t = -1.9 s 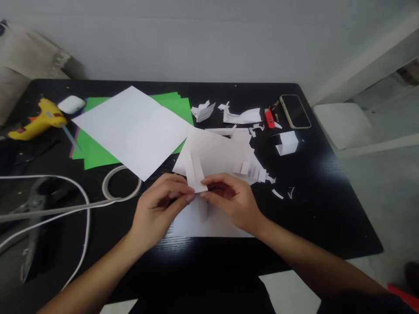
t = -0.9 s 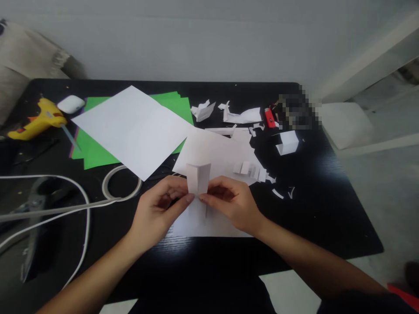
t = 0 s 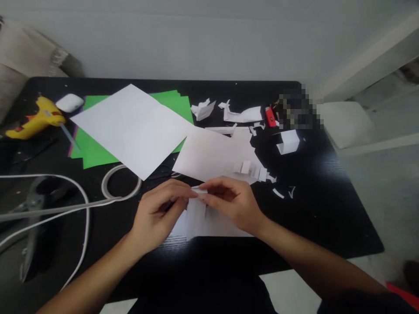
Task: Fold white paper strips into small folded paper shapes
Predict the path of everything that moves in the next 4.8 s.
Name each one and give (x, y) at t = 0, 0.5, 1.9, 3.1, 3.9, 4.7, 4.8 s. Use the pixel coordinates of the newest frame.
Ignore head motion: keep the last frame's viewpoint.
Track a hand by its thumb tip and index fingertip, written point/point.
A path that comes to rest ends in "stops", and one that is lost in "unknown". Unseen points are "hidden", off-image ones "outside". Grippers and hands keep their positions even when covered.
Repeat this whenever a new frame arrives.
left hand: (184, 196)/(197, 197) (192, 196)/(193, 192) (190, 196)/(190, 195) (189, 194)/(190, 199) (190, 195)/(191, 197) stops
right hand: (200, 200)/(200, 190) (199, 200)/(198, 190) (200, 200)/(199, 197) (200, 199)/(201, 200) (199, 199)/(199, 197) stops

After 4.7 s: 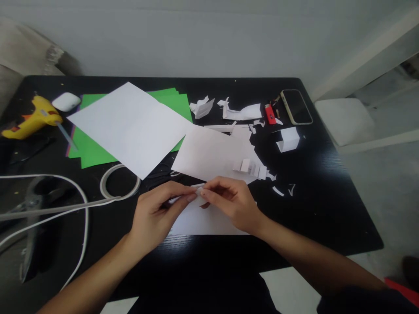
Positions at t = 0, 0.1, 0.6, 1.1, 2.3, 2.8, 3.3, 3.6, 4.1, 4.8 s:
folded white paper strip: (198, 195) (198, 195) (199, 195) (200, 196) (193, 201) (196, 203) stops
left hand: (192, 195)/(195, 192) (192, 195)/(195, 192) (192, 197)/(195, 193) (193, 197)/(195, 195) (188, 192)/(187, 199) (190, 195)/(190, 203) (191, 198)/(190, 207) (190, 197)/(188, 207) (188, 196)/(187, 206) (188, 189)/(192, 195)
right hand: (199, 196)/(199, 194) (200, 194)/(199, 195) (201, 195)/(200, 195) (201, 193)/(200, 195) (198, 201)/(199, 205) (198, 200)/(201, 202) (197, 203)/(200, 205) (196, 203)/(201, 203) (197, 200)/(201, 201) (204, 202)/(194, 190)

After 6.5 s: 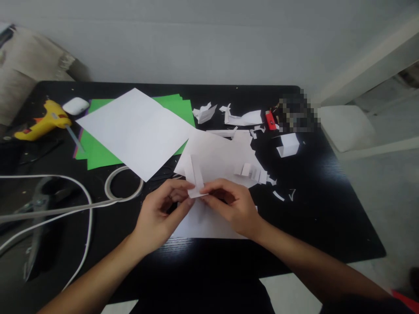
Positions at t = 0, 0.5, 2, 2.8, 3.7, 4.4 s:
folded white paper strip: (198, 194) (198, 194) (204, 187) (204, 186) (203, 188) (201, 189)
right hand: (202, 198)/(201, 194) (200, 203)/(204, 196) (208, 189)/(220, 161) (208, 188)/(211, 179) (208, 189)/(207, 183) (208, 193)/(203, 185)

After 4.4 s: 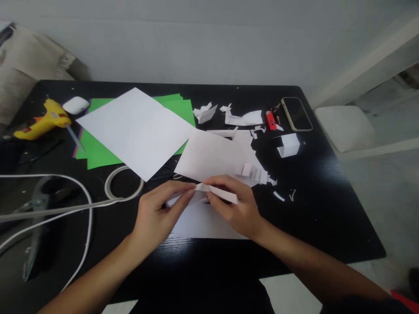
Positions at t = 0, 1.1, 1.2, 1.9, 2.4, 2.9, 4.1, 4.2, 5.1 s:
folded white paper strip: (202, 188) (206, 188) (205, 190) (203, 192) (202, 198) (203, 195) (200, 192) (201, 192) (198, 201)
left hand: (192, 192)/(196, 187) (184, 202)/(192, 189) (183, 200)/(193, 187) (202, 207)/(199, 194) (200, 205)/(195, 201) (199, 201)/(191, 199) (196, 196)/(190, 186) (195, 196)/(190, 186) (196, 197)/(191, 198)
right hand: (208, 193)/(203, 185) (209, 189)/(207, 180) (208, 190)/(208, 182) (206, 194)/(202, 186) (204, 199)/(200, 199) (206, 194)/(207, 185) (204, 193)/(205, 192) (204, 192)/(205, 192) (200, 201)/(199, 196)

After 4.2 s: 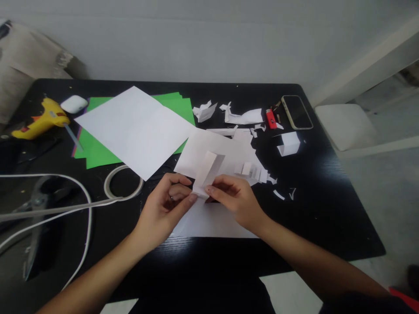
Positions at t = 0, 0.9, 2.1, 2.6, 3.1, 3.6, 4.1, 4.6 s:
folded white paper strip: (200, 191) (198, 200) (200, 188) (201, 188) (202, 192) (200, 196) (197, 205) (197, 208)
left hand: (195, 195)/(189, 185) (195, 196)/(191, 197) (190, 191)/(193, 188) (189, 192)/(193, 188) (196, 200)/(201, 192) (196, 198)/(196, 199) (195, 200)/(193, 205) (196, 207)/(189, 211)
right hand: (203, 191)/(205, 191) (200, 200)/(199, 195) (206, 190)/(204, 183) (211, 188)/(205, 183) (206, 193)/(200, 187) (201, 197)/(198, 192) (199, 202)/(194, 198) (196, 209)/(195, 206)

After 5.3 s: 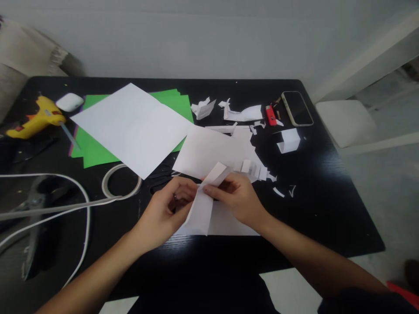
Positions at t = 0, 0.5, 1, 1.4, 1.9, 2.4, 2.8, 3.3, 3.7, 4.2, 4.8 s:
left hand: (199, 200)/(199, 192) (195, 195)/(198, 192) (199, 195)/(199, 195) (203, 197)/(203, 204) (203, 198)/(201, 206) (200, 197)/(197, 206) (199, 199)/(197, 205) (201, 202)/(200, 207) (201, 200)/(197, 207) (198, 197)/(196, 206) (195, 219)/(198, 204)
right hand: (202, 190)/(201, 182) (200, 197)/(199, 188) (202, 200)/(198, 192) (203, 197)/(204, 188) (203, 198)/(205, 189) (200, 198)/(205, 188) (201, 198)/(206, 189) (203, 197)/(207, 191) (200, 200)/(203, 192) (200, 198)/(202, 193) (201, 194)/(205, 194)

